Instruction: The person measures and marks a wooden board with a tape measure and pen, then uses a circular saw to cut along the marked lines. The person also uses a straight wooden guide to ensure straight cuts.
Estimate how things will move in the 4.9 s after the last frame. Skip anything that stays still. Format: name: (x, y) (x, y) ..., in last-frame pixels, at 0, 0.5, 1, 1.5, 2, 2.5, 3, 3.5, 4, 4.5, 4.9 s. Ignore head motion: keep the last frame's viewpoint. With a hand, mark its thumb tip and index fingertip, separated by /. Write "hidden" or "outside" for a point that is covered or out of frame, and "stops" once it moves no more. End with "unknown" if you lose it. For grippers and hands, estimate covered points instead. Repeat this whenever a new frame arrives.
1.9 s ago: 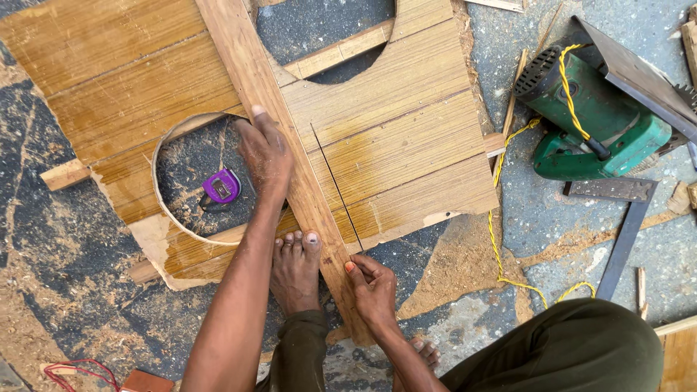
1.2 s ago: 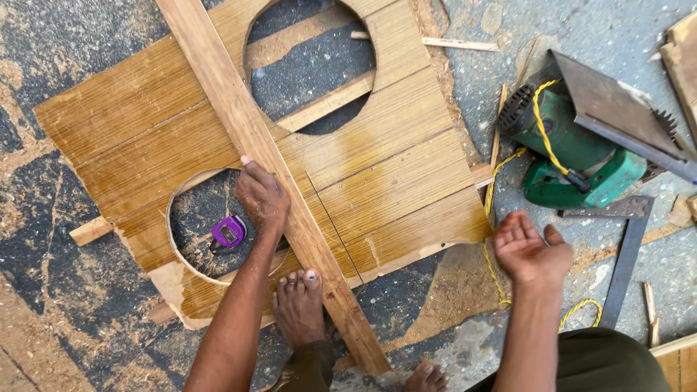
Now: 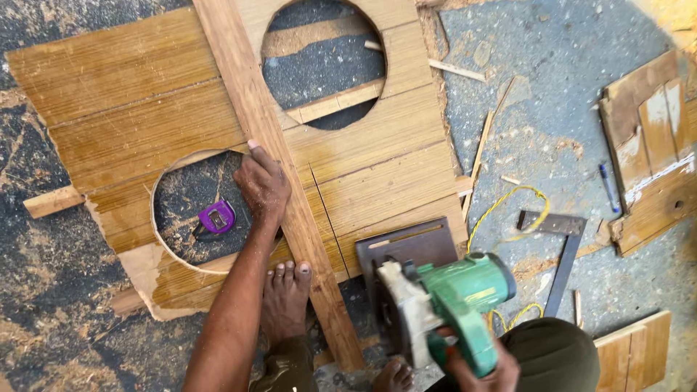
green circular saw: (441, 299) (412, 304) (409, 292) (402, 242) (388, 196) (385, 161) (368, 125) (352, 104) (357, 81) (644, 46) (639, 84)
long wooden guide strip: (270, 152) (307, 145) (327, 134) (321, 141) (303, 166) (256, 165) (224, 164) (207, 158) (202, 161) (294, 98) (370, 97)
left hand: (266, 149)/(261, 157) (274, 145)/(272, 155) (278, 155)/(260, 134) (278, 147)/(264, 136) (269, 131)/(281, 155) (266, 132)/(283, 155) (264, 127)/(280, 149) (259, 127)/(281, 152) (257, 132)/(278, 150) (283, 158)/(268, 146) (262, 141)/(238, 121)
right hand: (458, 350)/(455, 321) (406, 359)/(419, 344) (407, 346)/(419, 332) (399, 292)/(407, 281) (391, 241)/(397, 238) (381, 200)/(394, 194) (365, 153)/(378, 153) (353, 126)/(363, 125) (374, 113)/(382, 105) (642, 100)/(643, 102) (609, 137)/(593, 129)

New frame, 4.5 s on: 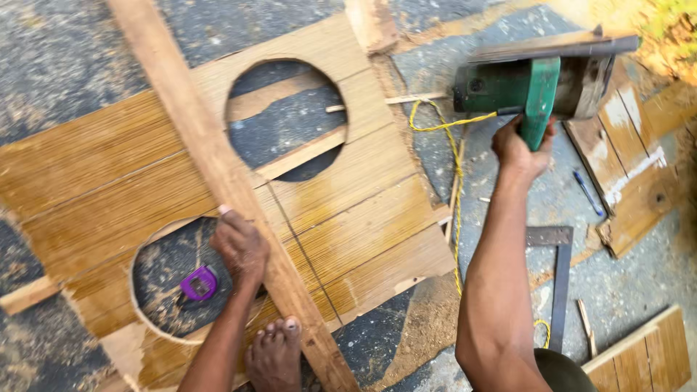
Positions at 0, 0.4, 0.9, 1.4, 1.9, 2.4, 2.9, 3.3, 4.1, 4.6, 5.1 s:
green circular saw: (536, 85) (593, 215) stops
long wooden guide strip: (223, 180) (280, 173) (340, 216) (225, 331) (306, 295) (405, 250) (539, 189) stops
wooden board with two round holes: (223, 207) (223, 207) (253, 215) (227, 217) (218, 97) (218, 97) (287, 157) (288, 183) (290, 214) (285, 173) (281, 161)
left hand: (249, 225)/(233, 216) (226, 213)/(199, 199) (222, 224)/(225, 244) (183, 244)/(166, 256) (303, 235)/(267, 213) (260, 256)/(225, 234) (261, 303)/(225, 285) (259, 288)/(203, 272) outside/(173, 352) (46, 214)/(74, 181) (142, 299)/(138, 276)
right hand: (550, 126)/(551, 128) (528, 162)/(515, 156) (421, 212)/(432, 196) (397, 253)/(418, 240) (256, 276)/(261, 258) (237, 242)/(238, 224) (424, 214)/(423, 197) (442, 148)/(446, 161) (472, 277)/(458, 280) (369, 306)/(354, 322) (348, 333)/(333, 356)

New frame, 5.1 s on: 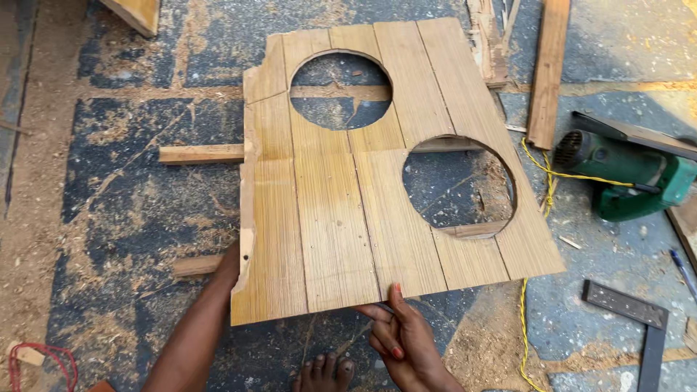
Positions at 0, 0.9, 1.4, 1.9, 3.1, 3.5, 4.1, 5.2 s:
purple and white tape measure: hidden (231, 322) (237, 315) (249, 322) (359, 311) (446, 204) (442, 198) (452, 225)
left hand: (247, 226)/(241, 227) (228, 298)/(234, 290) (254, 296)/(234, 279) (243, 315)/(249, 302) (347, 304)/(345, 299) (248, 196)/(241, 208) (242, 203)/(241, 214) (243, 202)/(241, 196)
right hand: (401, 286)/(381, 309) (387, 281)/(386, 309) (463, 288)/(471, 296) (451, 302)/(452, 304) (363, 318)/(351, 280) (428, 199)/(435, 198) (422, 197)/(431, 195) (433, 221)/(442, 219)

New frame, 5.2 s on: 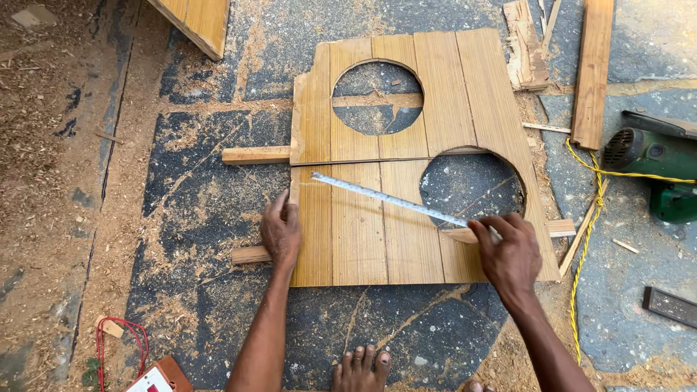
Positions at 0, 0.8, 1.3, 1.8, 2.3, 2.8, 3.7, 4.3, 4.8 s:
purple and white tape measure: (492, 232) (533, 180) (430, 182) (457, 199) (476, 195) (476, 193) (471, 171) (467, 178) (480, 212)
left hand: (289, 203)/(287, 197) (304, 189)/(300, 183) (298, 184)/(298, 184) (297, 210)/(296, 211) (298, 210)/(293, 206) (304, 204)/(293, 199) (298, 188)/(292, 186) (302, 194)/(295, 190) (299, 222)/(291, 221)
right hand: (471, 227)/(482, 226) (511, 180)/(529, 176) (413, 180)/(425, 178) (438, 195)/(447, 196) (456, 194)/(466, 195) (459, 199)/(468, 200) (456, 185)/(468, 179) (449, 182)/(460, 182) (461, 216)/(471, 216)

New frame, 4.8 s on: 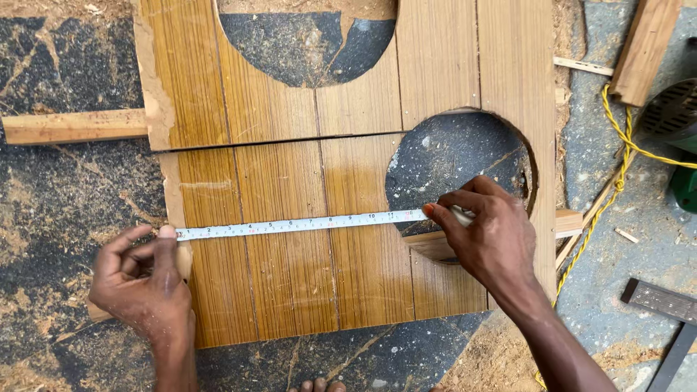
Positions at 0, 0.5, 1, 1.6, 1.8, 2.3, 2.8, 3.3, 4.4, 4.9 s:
purple and white tape measure: (460, 216) (455, 191) (457, 191) (453, 190) (451, 186) (448, 158) (442, 156) (425, 157) (417, 158) (421, 154)
left hand: (164, 227)/(148, 227) (163, 201)/(143, 201) (166, 201)/(146, 210) (165, 200)/(153, 203) (161, 196)/(151, 201) (149, 164)/(134, 162) (389, 225)/(358, 170) (415, 207)/(391, 156) (399, 208)/(383, 154) (403, 201)/(386, 147)
right hand: (429, 212)/(443, 206) (424, 188)/(438, 181) (425, 187)/(440, 182) (421, 189)/(437, 183) (423, 185)/(439, 181) (415, 159)/(432, 150) (410, 154)/(430, 145) (415, 154)/(430, 139) unknown

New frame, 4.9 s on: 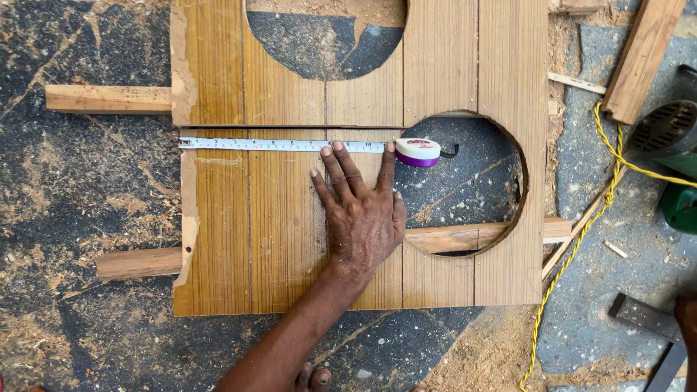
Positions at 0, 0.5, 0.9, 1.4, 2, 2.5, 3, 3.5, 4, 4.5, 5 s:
purple and white tape measure: (417, 152) (418, 157) (415, 158) (409, 152) (409, 152) (409, 154) (407, 151) (407, 152) (402, 156) (428, 168) (442, 276)
blue ballpoint pen: hidden (640, 278) (486, 159) (424, 117) (416, 119) (415, 121) (412, 121) (406, 122) (434, 141) (446, 170) (458, 272)
left hand: (399, 196)/(387, 144) (402, 196)/(389, 146) (402, 197)/(389, 146) (402, 195)/(386, 146) (402, 199)/(388, 147) (401, 199)/(386, 148) (400, 199)/(385, 151) (399, 199)/(386, 150) (401, 195)/(381, 146) (372, 215)/(350, 164) (145, 282)/(152, 260)

